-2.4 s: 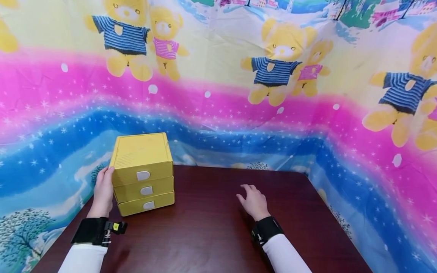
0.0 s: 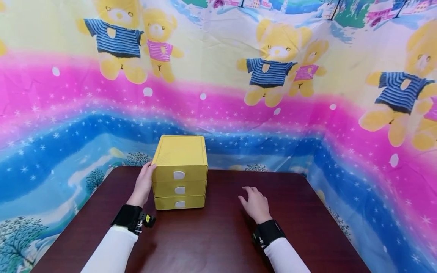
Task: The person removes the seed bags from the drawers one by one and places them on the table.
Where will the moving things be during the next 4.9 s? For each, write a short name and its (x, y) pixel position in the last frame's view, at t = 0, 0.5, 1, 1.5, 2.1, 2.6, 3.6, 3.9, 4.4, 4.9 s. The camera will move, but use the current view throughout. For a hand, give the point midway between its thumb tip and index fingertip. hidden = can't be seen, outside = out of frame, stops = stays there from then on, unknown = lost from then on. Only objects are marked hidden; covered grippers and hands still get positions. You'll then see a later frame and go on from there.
yellow three-drawer cabinet: (180, 172) (196, 171) (206, 170) (212, 169) (214, 167) (214, 165) (211, 162) (208, 156) stops
yellow drawer with white tab: (180, 174) (195, 173) (204, 172) (210, 172) (213, 170) stops
left hand: (153, 161) (170, 161) (181, 159) (188, 158) (192, 158) (192, 157) (188, 161) (187, 164) (185, 166) (185, 168)
right hand: (241, 193) (243, 196) (245, 187) (246, 172) (241, 162) (240, 161) (239, 165) (238, 168) (228, 171) (219, 175)

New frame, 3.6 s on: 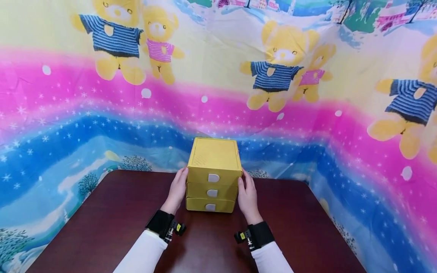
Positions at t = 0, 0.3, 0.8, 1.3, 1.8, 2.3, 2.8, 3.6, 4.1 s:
yellow three-drawer cabinet: (214, 174) (209, 164) stops
yellow drawer with white tab: (214, 177) (214, 177) (214, 177) (214, 177) (214, 177) (213, 177) (213, 180) (213, 190) (212, 194)
right hand: (242, 173) (240, 176) (230, 179) (220, 183) (217, 184) (216, 185) (217, 187) (218, 200) (218, 206)

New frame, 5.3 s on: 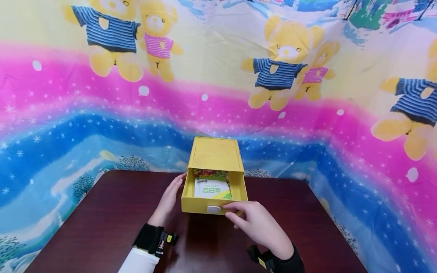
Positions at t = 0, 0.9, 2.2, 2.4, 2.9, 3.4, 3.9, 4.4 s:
green and white seed bag: (212, 186) (212, 186) (209, 186) (209, 186) (211, 181) (216, 171) (239, 148) (272, 141)
right hand: (224, 213) (225, 198) (220, 200) (222, 196) (226, 185) (233, 171) (263, 147) (295, 144)

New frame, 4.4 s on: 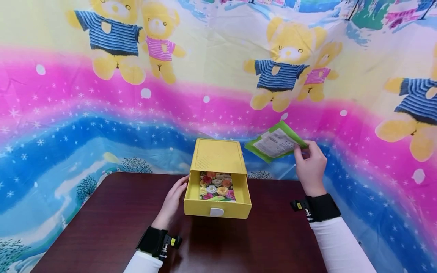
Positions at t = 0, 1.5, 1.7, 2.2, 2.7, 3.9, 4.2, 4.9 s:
green and white seed bag: (274, 143) (256, 186) (256, 187) (254, 192) (254, 194) (255, 196) (258, 201) (258, 201)
right hand: (297, 145) (264, 188) (262, 191) (260, 200) (256, 207) (252, 211) (252, 210) (247, 172)

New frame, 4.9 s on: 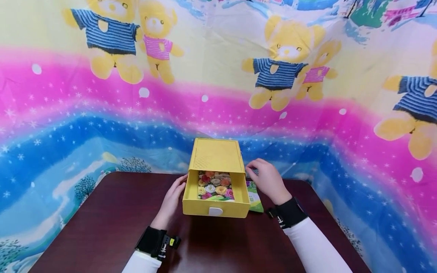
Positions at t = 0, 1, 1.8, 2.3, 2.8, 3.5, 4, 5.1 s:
colorful flower-print seed bag: (215, 187) (215, 187) (211, 188) (211, 184) (214, 177) (226, 161) (244, 150) (274, 169)
right hand: (246, 171) (215, 202) (216, 200) (219, 193) (223, 181) (240, 163) (258, 155) (280, 173)

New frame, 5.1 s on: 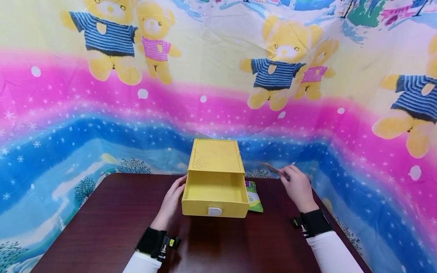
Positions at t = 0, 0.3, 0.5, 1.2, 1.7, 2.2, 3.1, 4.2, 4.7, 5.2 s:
colorful flower-print seed bag: (272, 169) (271, 178) (273, 183) (270, 193) (270, 195) (274, 196) stops
left hand: (187, 179) (186, 179) (187, 179) (187, 179) (187, 179) (187, 179) (185, 180) (195, 191) (190, 190) (188, 184)
right hand: (279, 173) (282, 184) (282, 189) (280, 203) (277, 210) (276, 212) (264, 186) (238, 192) (239, 193) (243, 185)

